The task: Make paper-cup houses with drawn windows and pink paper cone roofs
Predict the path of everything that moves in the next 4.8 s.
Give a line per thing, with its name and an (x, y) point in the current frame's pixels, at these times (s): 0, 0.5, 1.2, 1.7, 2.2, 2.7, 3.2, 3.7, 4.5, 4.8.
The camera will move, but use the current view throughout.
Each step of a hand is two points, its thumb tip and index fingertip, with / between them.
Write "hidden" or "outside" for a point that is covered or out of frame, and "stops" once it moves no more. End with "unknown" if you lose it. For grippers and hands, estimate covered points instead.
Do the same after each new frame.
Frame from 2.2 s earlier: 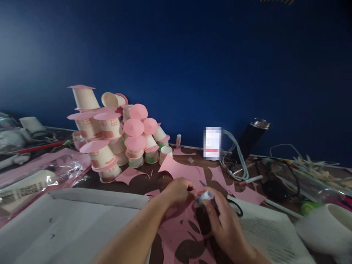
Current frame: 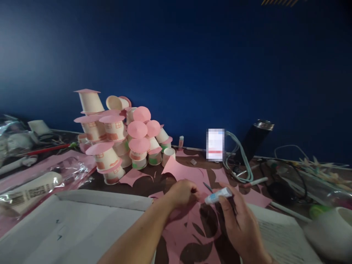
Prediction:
white glue stick: (218, 196) (208, 200) (205, 202) (217, 195) (252, 190) (251, 191) (252, 188) (248, 186) (245, 189) (245, 189)
right hand: (221, 199)/(220, 184) (212, 201)/(209, 187) (210, 203)/(207, 192) (223, 195)/(220, 185) (256, 179)/(250, 183) (252, 182)/(249, 186) (254, 181)/(256, 184) (255, 182)/(256, 183) (258, 187)/(254, 197) (257, 187)/(253, 194)

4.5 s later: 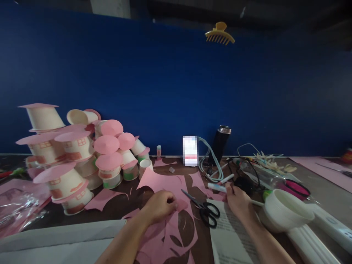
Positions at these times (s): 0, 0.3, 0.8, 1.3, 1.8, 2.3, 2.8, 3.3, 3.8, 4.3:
pink paper circle roof: (180, 204) (180, 204) (180, 203) (190, 193) (195, 191) (193, 192) (197, 193) stops
left hand: (176, 204)/(174, 210) (176, 204)/(174, 209) (175, 204)/(175, 209) (185, 195)/(188, 199) (179, 185)/(178, 175) (184, 189)/(182, 195) (187, 192)/(186, 194) (189, 193)/(187, 196) stops
right hand: (226, 184)/(224, 194) (225, 184)/(223, 191) (222, 180)/(226, 177) (200, 190)/(194, 206) (202, 194)/(205, 204) (198, 195)/(201, 205) (197, 196)/(199, 198) (198, 195)/(201, 202) (198, 195)/(199, 200) (196, 196)/(199, 199)

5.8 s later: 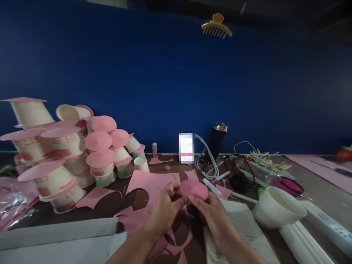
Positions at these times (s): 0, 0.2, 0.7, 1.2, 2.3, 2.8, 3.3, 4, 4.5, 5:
pink paper circle roof: (194, 190) (194, 190) (190, 186) (195, 199) (189, 207) (191, 205) (189, 201) (187, 193) (191, 193) (189, 191)
left hand: (191, 196)/(187, 190) (191, 197)/(187, 191) (185, 192)/(182, 185) (179, 203)/(189, 192) (186, 203)/(182, 203) (189, 205)/(188, 204) (187, 198)/(187, 200) (185, 192)/(185, 195) (187, 197)/(185, 197) unknown
right hand: (190, 194)/(187, 191) (191, 192)/(188, 194) (205, 185)/(199, 195) (205, 186)/(194, 197) (192, 213)/(185, 204) (190, 206)/(185, 203) (193, 201)/(191, 204) (194, 200)/(192, 200) (197, 195)/(194, 197) (193, 199)/(188, 197)

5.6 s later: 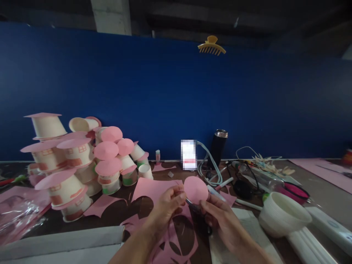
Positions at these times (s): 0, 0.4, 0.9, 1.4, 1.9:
pink paper circle roof: (196, 190) (189, 199) (191, 199) (191, 200) (195, 195)
left hand: (186, 193)/(186, 188) (177, 186)/(178, 192) (181, 189)/(177, 200) (182, 190)/(177, 201) (160, 176)/(161, 175)
right hand: (200, 201)/(199, 205) (195, 209)/(193, 209) (199, 201)/(200, 208) (199, 200)/(202, 209) (203, 196)/(205, 202)

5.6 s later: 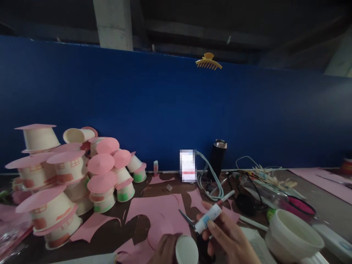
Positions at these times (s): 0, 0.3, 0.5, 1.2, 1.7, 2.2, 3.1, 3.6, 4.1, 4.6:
white glue stick: (208, 219) (210, 219) (210, 223) (207, 232) (206, 236) (207, 224) (204, 230) (204, 226) (205, 229) (206, 224)
right hand: (209, 218)/(203, 205) (210, 218)/(203, 212) (207, 225)/(204, 225) (203, 233)/(203, 236) (202, 232)/(201, 236) (203, 224)/(202, 226) (202, 228)/(199, 232) (202, 226)/(200, 230) (201, 228)/(200, 232) (203, 224)/(201, 229)

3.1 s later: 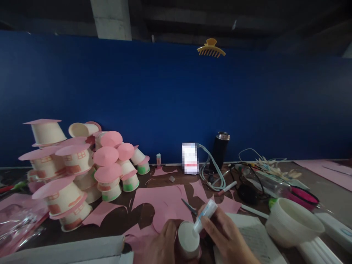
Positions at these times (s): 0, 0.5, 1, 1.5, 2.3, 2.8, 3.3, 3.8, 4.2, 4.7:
left hand: (188, 256)/(185, 229) (187, 258)/(187, 226) (189, 257)/(182, 227) (187, 259)/(188, 227) (193, 257)/(187, 225) (188, 255)/(188, 228) (187, 261)/(188, 219) (189, 254)/(180, 211) (188, 255)/(182, 213) (185, 253)/(181, 223)

